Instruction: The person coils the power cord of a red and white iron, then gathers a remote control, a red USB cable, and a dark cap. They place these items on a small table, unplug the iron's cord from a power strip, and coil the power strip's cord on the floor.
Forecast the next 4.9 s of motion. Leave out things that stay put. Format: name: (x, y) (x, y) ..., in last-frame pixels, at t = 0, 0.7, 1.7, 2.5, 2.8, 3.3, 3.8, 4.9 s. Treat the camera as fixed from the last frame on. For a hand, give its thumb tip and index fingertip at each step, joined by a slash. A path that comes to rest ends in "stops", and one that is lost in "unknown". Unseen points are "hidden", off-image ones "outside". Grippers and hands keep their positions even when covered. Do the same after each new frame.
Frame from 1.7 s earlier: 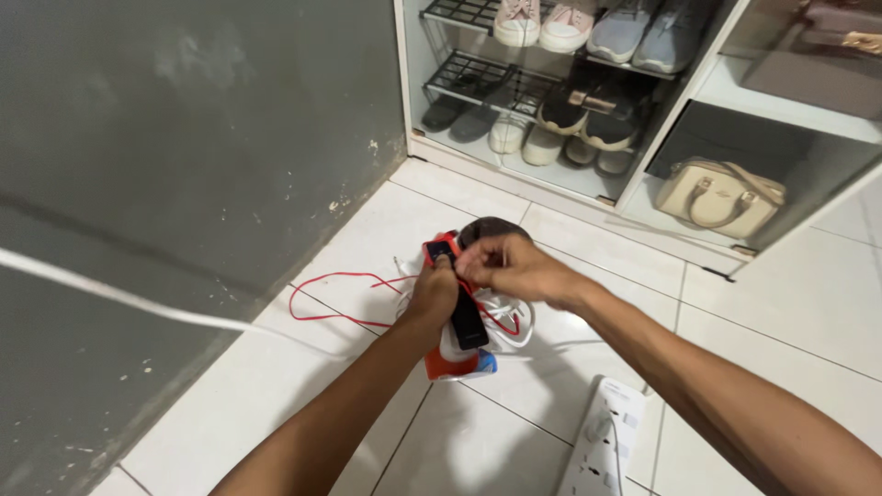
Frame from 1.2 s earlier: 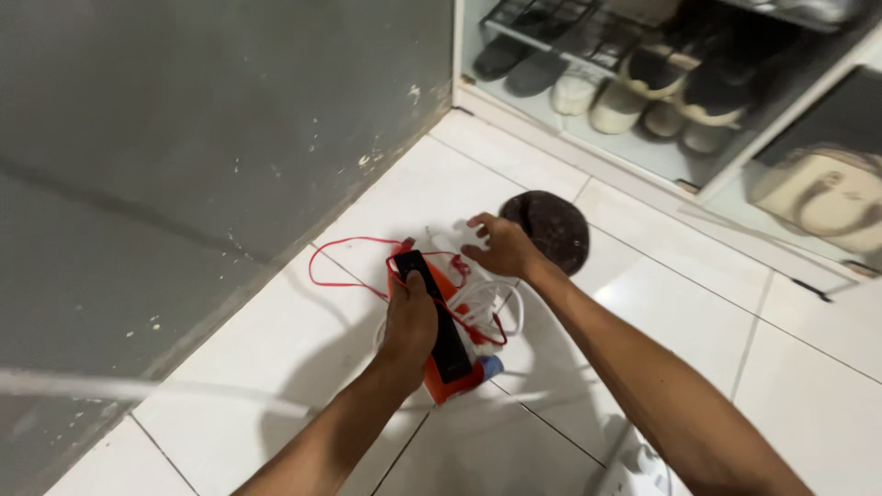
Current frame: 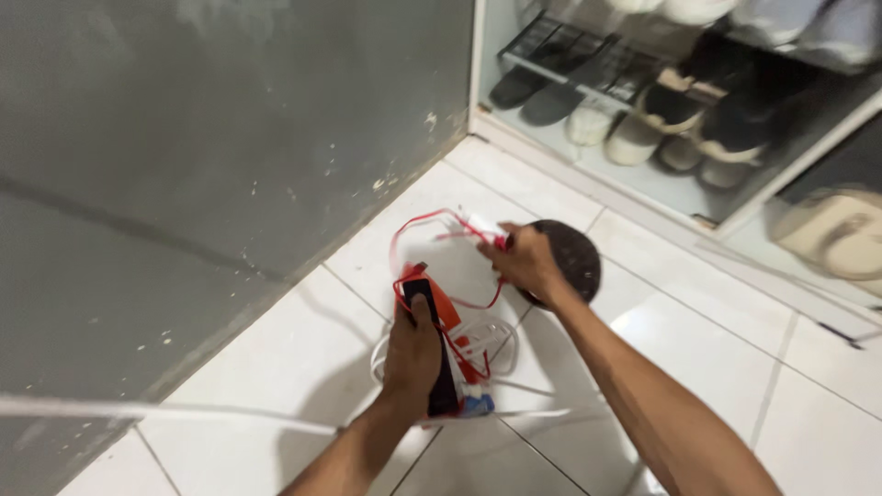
red and white iron: (444, 342) (521, 377) (512, 341) (504, 340) (499, 339) (504, 339) (523, 307) hidden
black remote control: (434, 349) (525, 362) (521, 378) (531, 382) (524, 384) (530, 373) (551, 342) hidden
red USB cable: (441, 255) (503, 290) (539, 334) (546, 334) (537, 338) (542, 328) (566, 288) hidden
white USB charger plug: (485, 230) (537, 285) (516, 296) (498, 285) (492, 292) (494, 277) (514, 241) outside
dark brown checked cap: (560, 263) (560, 263) (560, 263) (550, 258) (555, 263) (573, 248) (631, 192) hidden
left hand: (418, 297)/(413, 295) (494, 283)/(517, 280) (523, 273)/(534, 291) (530, 281)/(526, 306) (519, 285)/(508, 310) (524, 271)/(523, 295) (546, 225)/(552, 245) unknown
right hand: (481, 247)/(501, 231) (534, 330)/(551, 274) (546, 298)/(528, 281) (531, 282)/(559, 235) (543, 280)/(551, 261) (605, 228)/(609, 216) (687, 153)/(696, 140) unknown

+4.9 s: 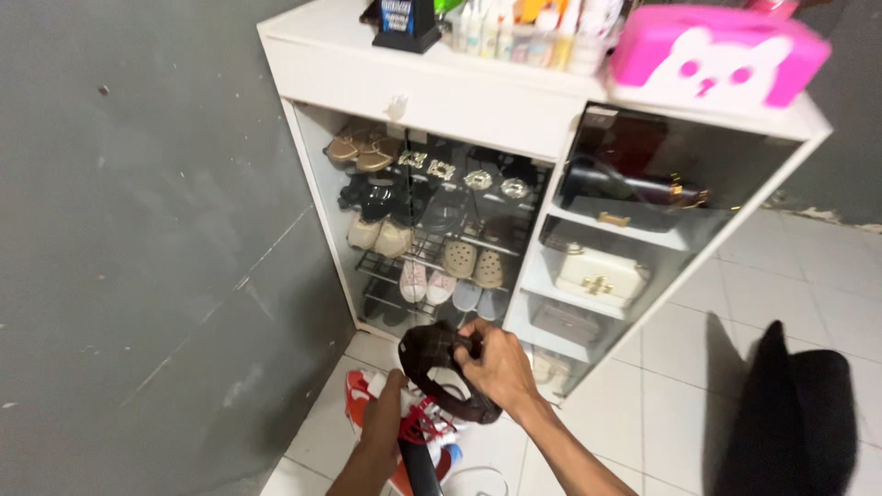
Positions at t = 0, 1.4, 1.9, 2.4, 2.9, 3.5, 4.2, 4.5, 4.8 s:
red and white iron: (397, 428) outside hidden hidden hidden hidden hidden hidden hidden
black remote control: (418, 466) outside outside hidden hidden hidden hidden hidden hidden
red USB cable: (422, 424) outside hidden hidden hidden hidden hidden hidden hidden
white USB charger plug: (382, 387) outside hidden hidden hidden hidden hidden hidden hidden
dark brown checked cap: (446, 371) outside hidden hidden hidden hidden hidden hidden hidden
left hand: (396, 373)/(411, 382) outside unknown
right hand: (462, 350)/(467, 335) outside unknown

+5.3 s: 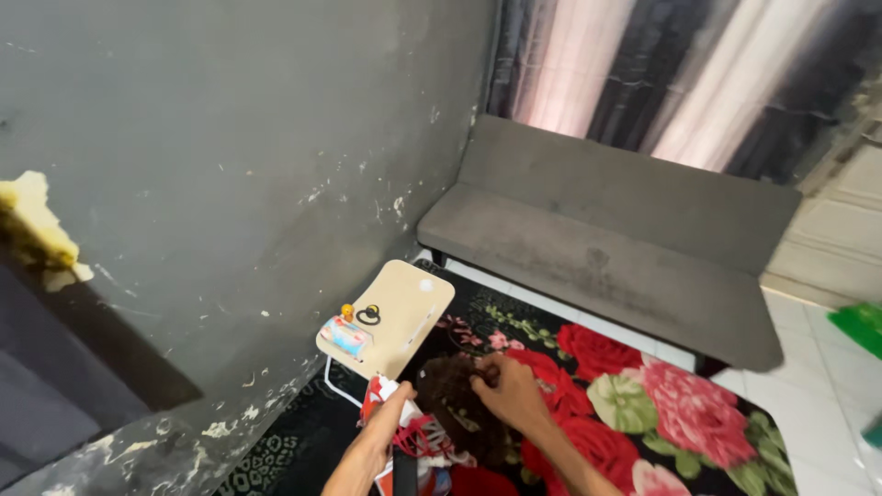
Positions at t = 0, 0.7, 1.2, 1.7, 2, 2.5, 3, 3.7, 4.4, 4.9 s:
red and white iron: (401, 440) (446, 258) (438, 249) (431, 254) (422, 262) (408, 297) (401, 284) (390, 281) (383, 291) (378, 294)
black remote control: (405, 473) (455, 274) (453, 261) (447, 264) (435, 270) (421, 284) (408, 295) (390, 293) (384, 297) (380, 302)
red USB cable: (419, 437) (460, 261) (451, 249) (442, 252) (433, 260) (421, 300) (410, 287) (391, 281) (384, 286) (384, 289)
white USB charger plug: (394, 395) (443, 240) (430, 234) (420, 241) (411, 251) (401, 292) (398, 279) (380, 270) (367, 272) (379, 274)
dark brown checked cap: (463, 405) (486, 240) (466, 216) (449, 222) (437, 231) (415, 259) (402, 272) (410, 278) stops
left hand: (410, 388)/(418, 397) (456, 228)/(458, 245) (438, 225)/(438, 240) (428, 230)/(430, 246) (419, 243)/(421, 257) (407, 285)/(407, 295) (401, 271)/(404, 282) (385, 264)/(387, 274) (372, 263)/(382, 278) (367, 272)/(376, 283)
right hand: (476, 378)/(483, 369) (490, 226)/(492, 223) (467, 210)/(466, 207) (448, 216)/(446, 214) (437, 225)/(435, 223) (416, 255)/(414, 252) (404, 268)/(404, 265) (418, 281)/(413, 279) (380, 268)/(375, 266) (382, 273)/(374, 277)

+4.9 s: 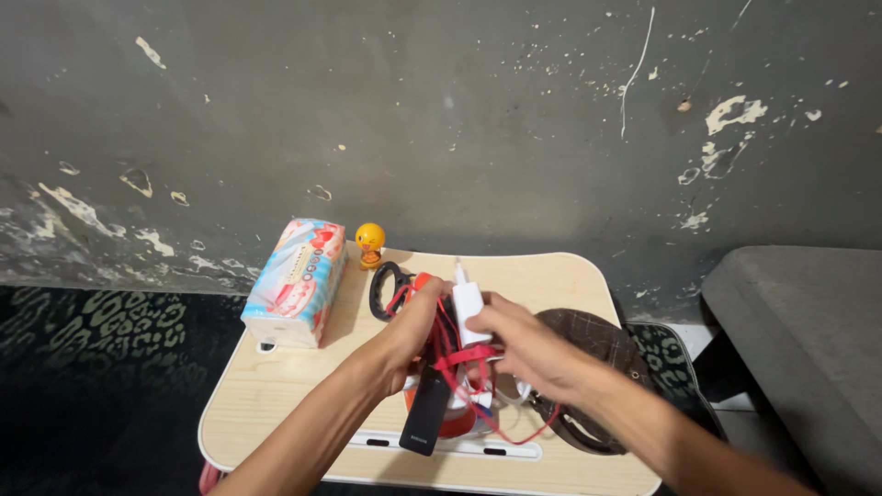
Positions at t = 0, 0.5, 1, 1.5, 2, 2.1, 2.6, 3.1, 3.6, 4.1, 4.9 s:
red and white iron: (441, 365) (443, 366) (449, 369) (451, 371) (453, 370) (454, 369) (445, 400) (404, 434) (400, 432) (410, 440) (535, 322)
black remote control: (431, 394) (421, 396) (430, 398) (427, 404) (522, 331) (539, 314) (497, 227) (358, 314) (347, 319) (378, 324) (378, 324)
red USB cable: (462, 364) (459, 386) (466, 383) (466, 388) (470, 382) (477, 380) (463, 405) (414, 476) (422, 479) (416, 467) (533, 359)
white USB charger plug: (470, 314) (461, 316) (461, 322) (459, 331) (464, 328) (463, 325) (455, 346) (413, 408) (422, 418) (428, 389) (556, 315)
left hand: (444, 286)/(464, 324) (470, 298)/(476, 327) (465, 308)/(479, 332) (462, 318)/(481, 340) (462, 308)/(481, 335) (462, 307)/(482, 332) (454, 322)/(472, 356) (415, 393)/(433, 426) (426, 399)/(445, 426) (434, 368)/(448, 409) (564, 303)/(555, 322)
right hand: (474, 320)/(456, 311) (460, 361)/(452, 286) (486, 342)/(459, 298) (482, 368)/(457, 298) (546, 337)/(537, 304) (576, 310)/(569, 276) (535, 207)/(530, 184) (367, 282)/(365, 278) (355, 285)/(368, 277) (453, 297)/(448, 299) (568, 267)/(560, 278)

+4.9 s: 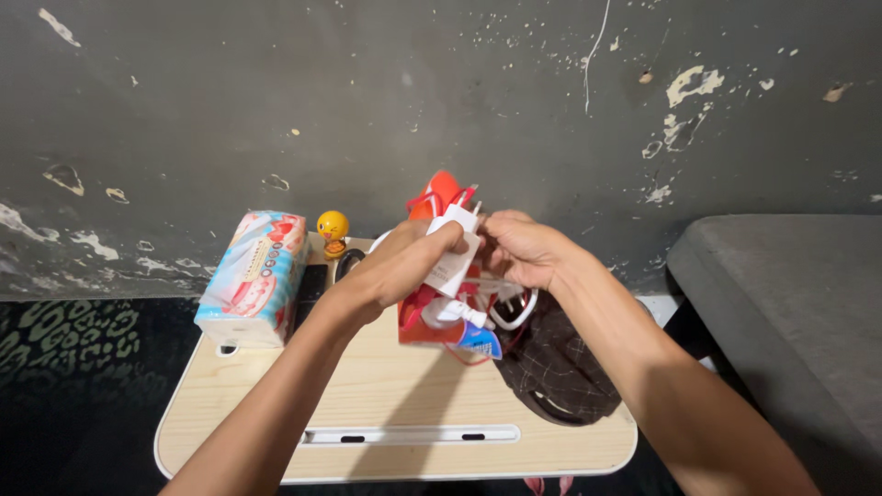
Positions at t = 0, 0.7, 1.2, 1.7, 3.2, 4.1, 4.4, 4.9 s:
red and white iron: (445, 269) (547, 161) (544, 209) (579, 151) (597, 214) (515, 206) (510, 208) (502, 214)
red USB cable: (441, 296) (427, 306) (450, 336) (435, 352) (422, 313) stops
white USB charger plug: (453, 251) (421, 228) (439, 299) (422, 309) (366, 361) stops
left hand: (459, 240)/(459, 262) (412, 203)/(455, 214) (443, 282)/(457, 304) (429, 274)/(440, 300) (499, 350)/(483, 317) (431, 359)/(429, 340) (437, 360)/(431, 335) (438, 326)/(424, 315)
right hand: (471, 217)/(466, 229) (542, 191)/(545, 171) (532, 244)/(543, 220) (574, 188)/(577, 164) (590, 257)/(593, 235) (517, 256)/(522, 235) (508, 264)/(507, 238) (521, 249)/(532, 236)

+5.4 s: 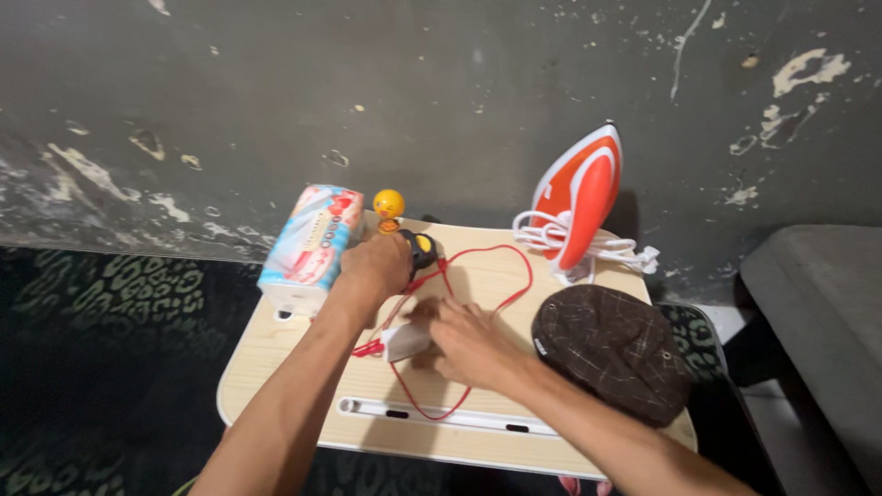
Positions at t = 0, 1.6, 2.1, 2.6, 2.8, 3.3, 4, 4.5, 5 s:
red USB cable: (434, 282) hidden (413, 413) (473, 396) (444, 367) (320, 342) (371, 342) (365, 350) (337, 321)
white USB charger plug: (405, 342) (463, 326) (486, 275) (518, 289) (519, 296) (544, 248) (473, 272) (489, 263) (474, 281)
right hand: (433, 362)/(426, 328) (446, 353)/(435, 308) (458, 298)/(465, 253) (498, 309)/(497, 267) (504, 315)/(500, 272) (518, 279)/(527, 226) (468, 288)/(491, 267) (473, 277)/(506, 271) (380, 342)/(374, 290)

